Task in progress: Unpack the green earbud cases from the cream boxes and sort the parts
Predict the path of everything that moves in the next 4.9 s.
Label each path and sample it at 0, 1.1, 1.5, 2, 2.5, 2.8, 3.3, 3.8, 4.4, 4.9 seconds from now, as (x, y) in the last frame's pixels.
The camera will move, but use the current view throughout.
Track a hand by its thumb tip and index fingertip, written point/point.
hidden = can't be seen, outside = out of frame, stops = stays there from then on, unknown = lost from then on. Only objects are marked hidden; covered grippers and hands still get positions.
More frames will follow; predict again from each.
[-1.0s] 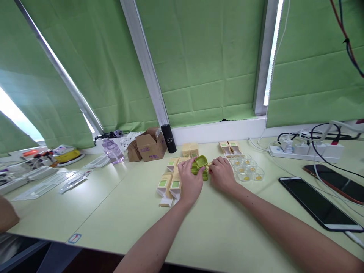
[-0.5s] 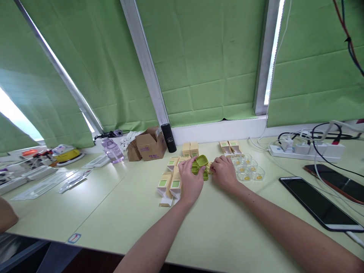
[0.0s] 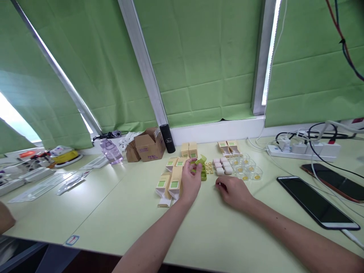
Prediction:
green plastic lid: (200, 161) (194, 170) (193, 177) stops
cream cardboard box: (193, 151) (193, 151) (193, 151) (193, 151) (193, 151) (193, 151) (193, 151) (193, 151) (196, 152) (212, 159)
left hand: (201, 162)/(198, 160) (191, 166)/(194, 169) (190, 175)/(191, 180) (191, 179)/(189, 185) (191, 178)/(189, 185) (187, 174)/(190, 177) (189, 158)/(191, 157) (190, 155)/(191, 150) (193, 152)/(195, 147) (207, 162)/(208, 156)
right hand: (220, 185)/(218, 187) (219, 189)/(217, 193) (218, 190)/(217, 193) (218, 190)/(216, 192) (218, 190)/(216, 193) (218, 189)/(217, 193) (219, 190)/(217, 193) (219, 190)/(216, 192) (219, 189)/(216, 189) (228, 176)/(230, 179)

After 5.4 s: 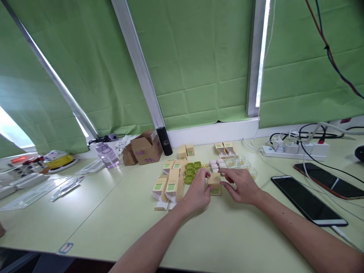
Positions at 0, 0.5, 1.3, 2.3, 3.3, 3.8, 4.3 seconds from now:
cream cardboard box: (214, 183) (214, 184) (214, 183) (212, 176) stops
left hand: (212, 188)/(212, 178) (205, 180)/(206, 172) (207, 186)/(208, 173) (214, 185)/(208, 171) (210, 183)/(211, 173) (210, 184)/(209, 171) (209, 184)/(211, 169)
right hand: (224, 182)/(219, 175) (225, 185)/(219, 177) (226, 176)/(222, 170) (223, 174)/(222, 168) (219, 180)/(220, 171) (226, 170)/(225, 165) (231, 173)/(220, 168)

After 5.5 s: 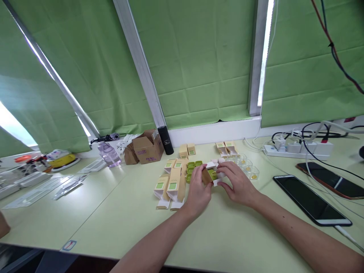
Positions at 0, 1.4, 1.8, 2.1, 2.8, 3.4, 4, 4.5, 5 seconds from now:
cream cardboard box: (210, 174) (210, 170) (200, 162) (202, 165) (210, 170) (215, 164) stops
green plastic lid: (213, 174) (225, 170) (225, 175) (221, 183) stops
clear plastic container: hidden (221, 174) (223, 181) (221, 190) (222, 193) stops
left hand: (210, 183)/(207, 165) (206, 178)/(206, 163) (202, 171)/(192, 157) (202, 167)/(192, 159) (205, 170)/(207, 162) (211, 175)/(206, 161) (214, 177)/(209, 163) (213, 177)/(209, 164) (210, 184)/(208, 164)
right hand: (221, 181)/(217, 174) (228, 163)/(229, 167) (225, 168)/(228, 172) (222, 178)/(223, 181) (222, 170)/(221, 170) (224, 166)/(225, 161) (219, 171)/(218, 165) (218, 173)/(217, 167) (219, 169)/(217, 164)

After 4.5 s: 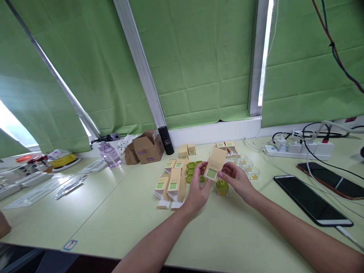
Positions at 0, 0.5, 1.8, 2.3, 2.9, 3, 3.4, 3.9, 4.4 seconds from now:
cream cardboard box: (214, 166) (214, 166) (215, 165) (211, 167) (213, 169) (213, 169) (213, 166) (223, 174) (226, 179)
left hand: (214, 177)/(209, 164) (210, 184)/(209, 164) (214, 178)/(208, 167) (210, 171)/(205, 166) (209, 171)/(205, 167) (209, 171)/(205, 167) (209, 171)/(204, 165) (209, 175)/(214, 174) (207, 177)/(217, 179)
right hand: (218, 173)/(218, 167) (220, 169)/(217, 164) (220, 168)/(220, 166) (219, 171)/(221, 164) (220, 171)/(220, 168) (220, 171)/(220, 168) (222, 168)/(222, 165) (227, 170)/(226, 160) (228, 172)/(228, 160)

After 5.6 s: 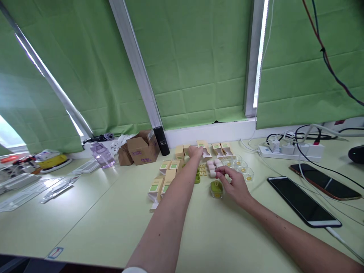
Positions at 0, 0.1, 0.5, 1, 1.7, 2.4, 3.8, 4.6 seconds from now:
green plastic lid: (216, 187) (216, 187) (216, 187) (216, 187) (217, 187) (209, 174) (209, 173) (207, 178)
clear plastic container: (217, 194) (217, 194) (217, 194) (217, 194) (218, 195) (213, 179) (214, 175) (211, 179)
right hand: (218, 173)/(216, 174) (218, 172)/(216, 174) (218, 173)/(215, 175) (220, 171)/(217, 171) (224, 167)/(224, 170) (218, 171)/(216, 166) (218, 175)/(216, 167) (209, 185)/(212, 168)

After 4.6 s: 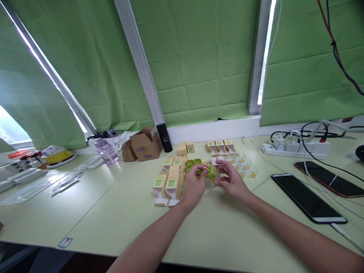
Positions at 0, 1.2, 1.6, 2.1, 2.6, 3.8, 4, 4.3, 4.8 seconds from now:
green plastic lid: (211, 173) (197, 165) (198, 164) (198, 164) (199, 164) (213, 171) (211, 171) (209, 174) (207, 174)
clear plastic container: (216, 174) (217, 171) (234, 170) (255, 181) stops
white earbud case: hidden (203, 165) (204, 164) (205, 164) (205, 164) (219, 171) (218, 173) (216, 174) (215, 172)
left hand: (207, 169)/(208, 169) (195, 160)/(194, 164) (197, 162)/(197, 166) (199, 165)/(198, 166) (200, 166)/(199, 166) (204, 166)/(202, 169) (204, 167)/(202, 168) (208, 168)/(206, 168) (213, 171)/(213, 166)
right hand: (214, 180)/(216, 164) (221, 178)/(217, 168) (241, 177)/(240, 179) (264, 184)/(263, 187) unknown

